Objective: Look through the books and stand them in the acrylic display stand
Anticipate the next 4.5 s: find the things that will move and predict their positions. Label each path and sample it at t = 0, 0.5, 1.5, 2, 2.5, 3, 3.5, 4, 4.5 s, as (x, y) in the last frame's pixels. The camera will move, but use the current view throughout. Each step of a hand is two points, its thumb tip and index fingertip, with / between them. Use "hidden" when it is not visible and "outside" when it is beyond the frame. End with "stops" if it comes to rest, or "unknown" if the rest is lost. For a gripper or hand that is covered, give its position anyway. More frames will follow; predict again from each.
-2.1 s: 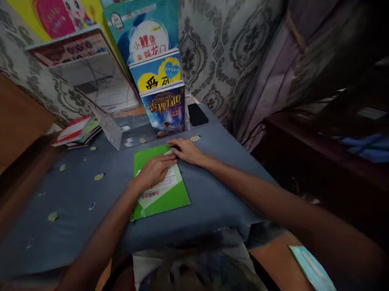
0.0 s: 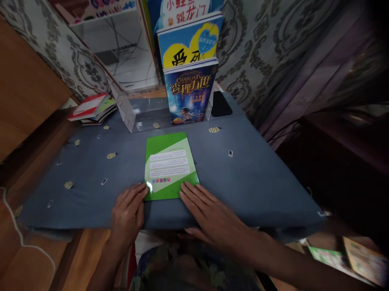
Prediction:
green picture puzzle book: (170, 164) (170, 164) (171, 169) (168, 207) (159, 145) (167, 156) stops
left hand: (139, 198)/(153, 188) (155, 152)/(158, 143) (155, 148)/(160, 140) (155, 177)/(165, 164) (127, 144)/(150, 149) (145, 157)/(144, 151) (148, 138)/(153, 137) (150, 139)/(154, 136) (153, 139)/(155, 135)
right hand: (184, 226)/(175, 193) (186, 222)/(176, 195) (181, 156)/(177, 144) (202, 217)/(181, 206) (186, 147)/(189, 158) (182, 144)/(187, 146) (162, 145)/(155, 141) (169, 139)/(167, 132) (179, 136)/(174, 130)

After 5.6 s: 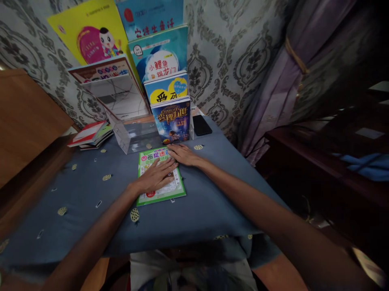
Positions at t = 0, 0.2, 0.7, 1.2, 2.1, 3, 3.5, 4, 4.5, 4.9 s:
green picture puzzle book: (160, 174) (160, 174) (160, 174) (160, 174) (149, 179) (130, 178) (125, 184) stops
left hand: (174, 178)/(180, 166) (176, 187)/(185, 177) (171, 193)/(183, 183) (144, 179)/(147, 167) (134, 184)/(140, 173) (141, 170)/(137, 170) (143, 179)/(145, 175) (145, 173)/(144, 176) (141, 172)/(142, 178) (144, 174)/(144, 175)
right hand: (167, 152)/(165, 147) (167, 153)/(165, 147) (166, 158)/(165, 148) (136, 209)/(137, 182) (166, 219)/(163, 195) (148, 177)/(143, 176) (165, 156)/(159, 154) (163, 157)/(157, 155) (162, 159)/(156, 156) (158, 164)/(149, 158)

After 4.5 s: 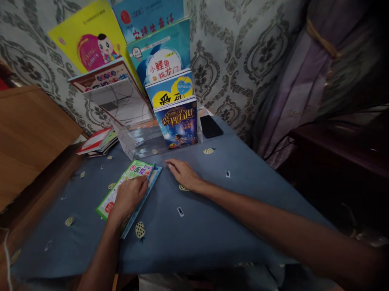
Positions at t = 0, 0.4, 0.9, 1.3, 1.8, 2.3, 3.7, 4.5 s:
green picture puzzle book: (129, 193) (131, 193) (132, 196) (134, 188) (136, 183) stops
left hand: (146, 180)/(147, 187) (149, 183)/(149, 183) (149, 184)/(149, 180) (150, 181)/(149, 172) (150, 194)/(151, 176) (143, 210)/(147, 199) (146, 196)/(151, 187) (151, 171)/(155, 162)
right hand: (168, 165)/(162, 162) (164, 172)/(153, 165) (158, 180)/(153, 175) (151, 172)/(151, 166) (151, 168)/(151, 163) (153, 167)/(150, 163) (151, 218)/(148, 216) (152, 216)/(150, 214)

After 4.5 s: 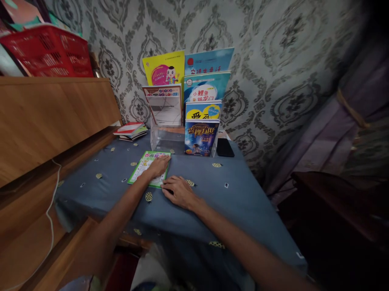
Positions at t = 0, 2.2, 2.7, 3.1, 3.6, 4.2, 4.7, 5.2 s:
green picture puzzle book: (151, 168) (160, 159) (162, 145) (168, 173) (169, 174) (169, 174) (167, 169) (161, 130)
left hand: (168, 163)/(172, 158) (144, 139)/(148, 141) (146, 141)/(151, 142) (152, 176)/(159, 175) (151, 177)/(159, 175) (151, 177)/(158, 174) (152, 167)/(157, 165) (143, 129)/(146, 130)
right hand: (163, 190)/(160, 190) (173, 152)/(174, 143) (177, 147)/(174, 146) (185, 178)/(177, 178) (152, 162)/(152, 156) (165, 177)/(169, 166) (185, 182)/(178, 175) (179, 138)/(172, 134)

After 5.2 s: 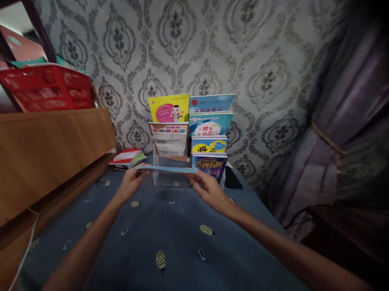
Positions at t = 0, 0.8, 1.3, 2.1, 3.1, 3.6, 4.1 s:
green picture puzzle book: (170, 169) (170, 127) (170, 136) stops
left hand: (151, 170)/(153, 169) (157, 126)/(156, 123) (157, 133)/(155, 132) (157, 131)/(156, 134) (155, 134)/(157, 136) (153, 139)/(155, 137) (134, 165)/(130, 158)
right hand: (192, 180)/(183, 174) (188, 135)/(184, 125) (186, 136)/(183, 130) (186, 140)/(181, 130) (184, 142)/(180, 133) (182, 149)/(177, 139) (180, 209)/(174, 202)

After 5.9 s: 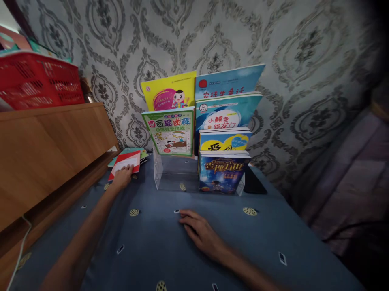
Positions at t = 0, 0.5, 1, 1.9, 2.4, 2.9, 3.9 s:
red and white book: (126, 166) (132, 193) (134, 196) (135, 217) (136, 226) (138, 232) (205, 273)
left hand: (129, 174)/(135, 166) (137, 208)/(140, 199) (135, 190)/(133, 182) (138, 208)/(135, 195) (138, 213)/(136, 199) (140, 219)/(138, 204) (192, 239)/(189, 217)

